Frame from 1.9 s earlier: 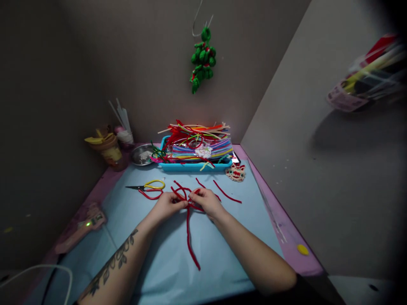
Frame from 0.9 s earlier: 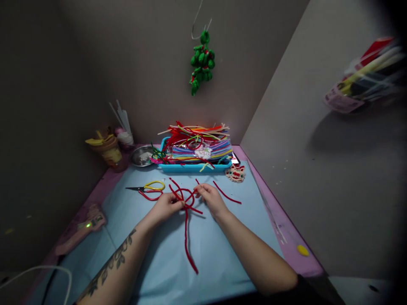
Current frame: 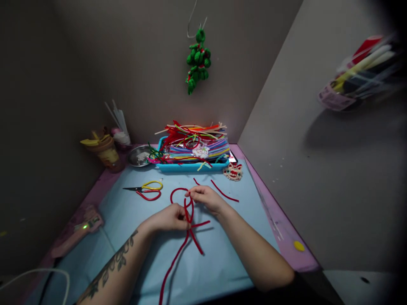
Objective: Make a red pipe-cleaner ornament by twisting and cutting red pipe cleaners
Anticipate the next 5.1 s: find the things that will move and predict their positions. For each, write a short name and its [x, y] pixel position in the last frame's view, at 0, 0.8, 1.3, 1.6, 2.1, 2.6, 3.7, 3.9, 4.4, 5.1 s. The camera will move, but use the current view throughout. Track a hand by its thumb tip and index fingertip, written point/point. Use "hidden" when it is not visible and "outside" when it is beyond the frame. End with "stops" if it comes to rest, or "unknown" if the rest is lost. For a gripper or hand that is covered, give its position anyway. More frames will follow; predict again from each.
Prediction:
red pipe-cleaner star ornament: [190, 226] [181, 194] [171, 187] [166, 185] [167, 187] [185, 195] [198, 185] [197, 186] [197, 187] [187, 204]
left hand: [190, 226]/[185, 229] [184, 195]/[182, 200] [171, 183]/[168, 192] [167, 182]/[166, 190] [168, 183]/[166, 191] [185, 193]/[182, 201] [190, 203]/[187, 205] [189, 203]/[185, 210] [192, 203]/[191, 207] [188, 203]/[186, 209]
right hand: [189, 193]/[186, 196] [209, 174]/[199, 177] [186, 197]/[182, 192] [176, 211]/[175, 207] [174, 216]/[176, 216] [182, 196]/[185, 197] [196, 186]/[198, 189] [195, 186]/[198, 189] [195, 188]/[198, 191] [201, 182]/[195, 183]

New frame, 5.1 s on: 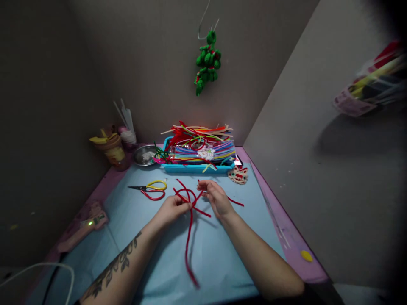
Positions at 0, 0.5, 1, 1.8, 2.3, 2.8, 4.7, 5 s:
red pipe-cleaner star ornament: [191, 206] [197, 218] [195, 213] [196, 225] [193, 222] [194, 216] [163, 175] [127, 168]
left hand: [193, 205]/[191, 210] [200, 218]/[194, 223] [196, 212]/[191, 216] [198, 227]/[194, 229] [196, 225]/[193, 225] [196, 219]/[189, 222] [166, 181]/[165, 179] [135, 175]/[129, 173]
right hand: [207, 184]/[200, 184] [197, 194]/[201, 196] [199, 193]/[203, 195] [204, 194]/[203, 197] [208, 190]/[204, 194] [204, 190]/[206, 192] [174, 236]/[174, 237] [158, 194]/[156, 191]

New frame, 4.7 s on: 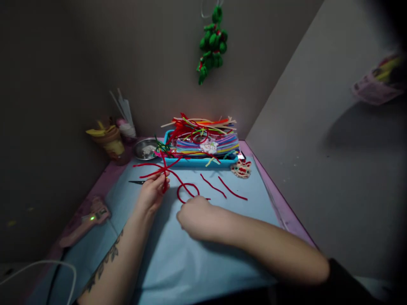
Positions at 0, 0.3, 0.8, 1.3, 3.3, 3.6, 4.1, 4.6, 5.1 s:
red pipe-cleaner star ornament: [165, 169] [129, 162] [125, 161] [179, 174] [184, 178] [191, 185] [198, 205] [198, 198] [197, 190]
scissors with red and yellow handles: [144, 182] [146, 185] [143, 188] [224, 183] hidden [229, 180] [226, 187] stops
left hand: [169, 175]/[167, 173] [136, 169]/[130, 167] [128, 170]/[120, 159] [180, 188]/[182, 169] [185, 188]/[185, 172] [185, 192]/[192, 182] [191, 213]/[205, 203] [173, 190]/[188, 182] [198, 194]/[194, 185]
right hand: [177, 230]/[177, 231] [160, 188]/[158, 185] [157, 189]/[158, 184] [213, 179]/[212, 178] unknown

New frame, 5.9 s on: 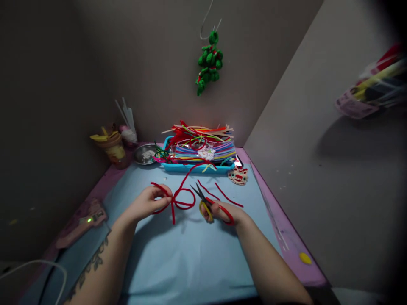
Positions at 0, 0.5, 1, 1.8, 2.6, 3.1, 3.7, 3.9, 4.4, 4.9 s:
red pipe-cleaner star ornament: [172, 200] [172, 209] [171, 207] [173, 201] [170, 201] [171, 198] [152, 190] [138, 187] [123, 182] [164, 189]
scissors with red and yellow handles: [209, 206] [201, 209] [201, 210] [202, 206] [197, 206] [191, 209] [185, 193] [174, 184] [145, 181] [147, 183]
left hand: [173, 200]/[172, 200] [173, 211]/[177, 206] [168, 201]/[175, 194] [135, 175]/[164, 176] [169, 190]/[167, 186] [179, 195]/[179, 195] [162, 184]/[163, 186] [144, 178]/[146, 180] [130, 176]/[130, 177] [164, 180]/[163, 183]
right hand: [216, 206]/[205, 214] [202, 208]/[201, 217] [198, 208]/[205, 219] [203, 204]/[205, 215] [193, 208]/[200, 215] [184, 212]/[191, 217] [177, 193]/[186, 201] [169, 190]/[177, 185] [147, 190]/[151, 182] [170, 214]/[175, 193]

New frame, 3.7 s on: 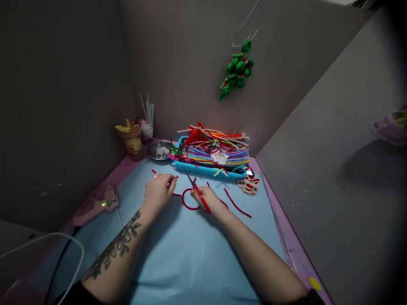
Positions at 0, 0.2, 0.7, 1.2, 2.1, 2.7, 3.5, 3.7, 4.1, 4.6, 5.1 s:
red pipe-cleaner star ornament: [165, 185] [153, 179] [140, 173] [178, 185] [193, 194] [193, 197] [190, 198] [188, 196] [186, 194] [192, 199] [193, 201]
scissors with red and yellow handles: [198, 192] [187, 183] [159, 175] [162, 177] stops
looped red pipe cleaner: [191, 199] [191, 199] [191, 199] [192, 199] [187, 212] stops
left hand: [176, 180]/[175, 182] [160, 172]/[160, 174] [147, 168]/[146, 169] [179, 177]/[177, 180] [195, 192]/[193, 194] [196, 195]/[190, 200] [191, 196]/[192, 201] [189, 194]/[189, 200] [187, 190]/[181, 196] [193, 196]/[188, 201] [193, 199]/[190, 205]
right hand: [189, 191]/[195, 200] [181, 187]/[188, 184] [159, 184]/[163, 177] [182, 211]/[187, 190] [195, 198]/[194, 197] [194, 199]/[193, 200] [199, 210]/[196, 211] [197, 211]/[195, 211] [202, 206]/[192, 201] [192, 203]/[191, 203] [195, 211]/[190, 210]

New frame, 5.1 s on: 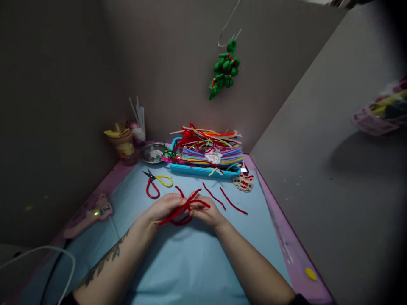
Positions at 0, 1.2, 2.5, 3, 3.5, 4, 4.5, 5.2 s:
red pipe-cleaner star ornament: [188, 203] [184, 202] [197, 184] [188, 192] [191, 195] [192, 194] [199, 191] [189, 193]
left hand: [188, 201]/[185, 207] [185, 199]/[181, 206] [176, 185]/[176, 179] [189, 192]/[186, 195] [192, 197]/[191, 198] [193, 198]/[193, 198] [194, 201]/[193, 193] [191, 193]/[188, 196]
right hand: [189, 213]/[186, 213] [192, 220]/[190, 223] [198, 191]/[194, 193] [189, 197]/[189, 199] [191, 195]/[194, 196] [193, 193]/[194, 195] [198, 190]/[200, 193] [188, 197]/[188, 202]

